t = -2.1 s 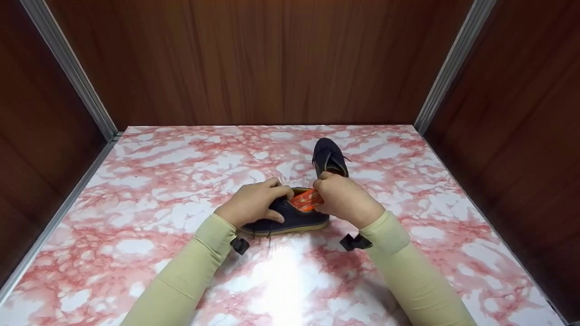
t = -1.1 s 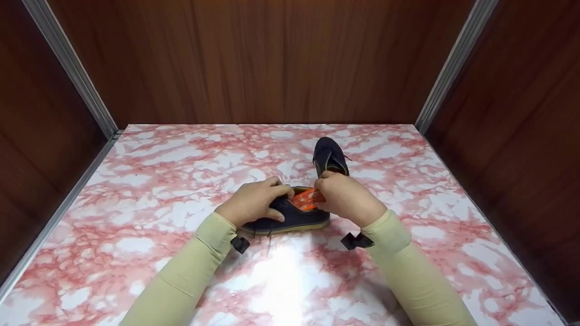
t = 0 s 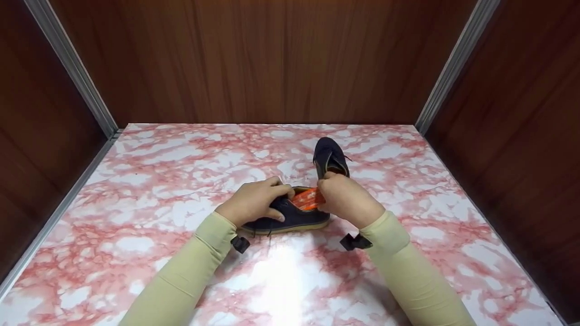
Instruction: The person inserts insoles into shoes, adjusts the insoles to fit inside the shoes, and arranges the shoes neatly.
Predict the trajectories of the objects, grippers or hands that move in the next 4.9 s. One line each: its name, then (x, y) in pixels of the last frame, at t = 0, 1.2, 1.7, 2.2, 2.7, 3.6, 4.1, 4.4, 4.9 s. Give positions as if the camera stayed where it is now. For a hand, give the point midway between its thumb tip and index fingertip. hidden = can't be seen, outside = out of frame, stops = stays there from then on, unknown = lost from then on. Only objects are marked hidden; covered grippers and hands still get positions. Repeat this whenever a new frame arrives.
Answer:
right hand: (326, 198) (324, 198) (318, 196) (321, 199) (320, 200) (323, 198) (318, 198) (317, 199) (310, 207)

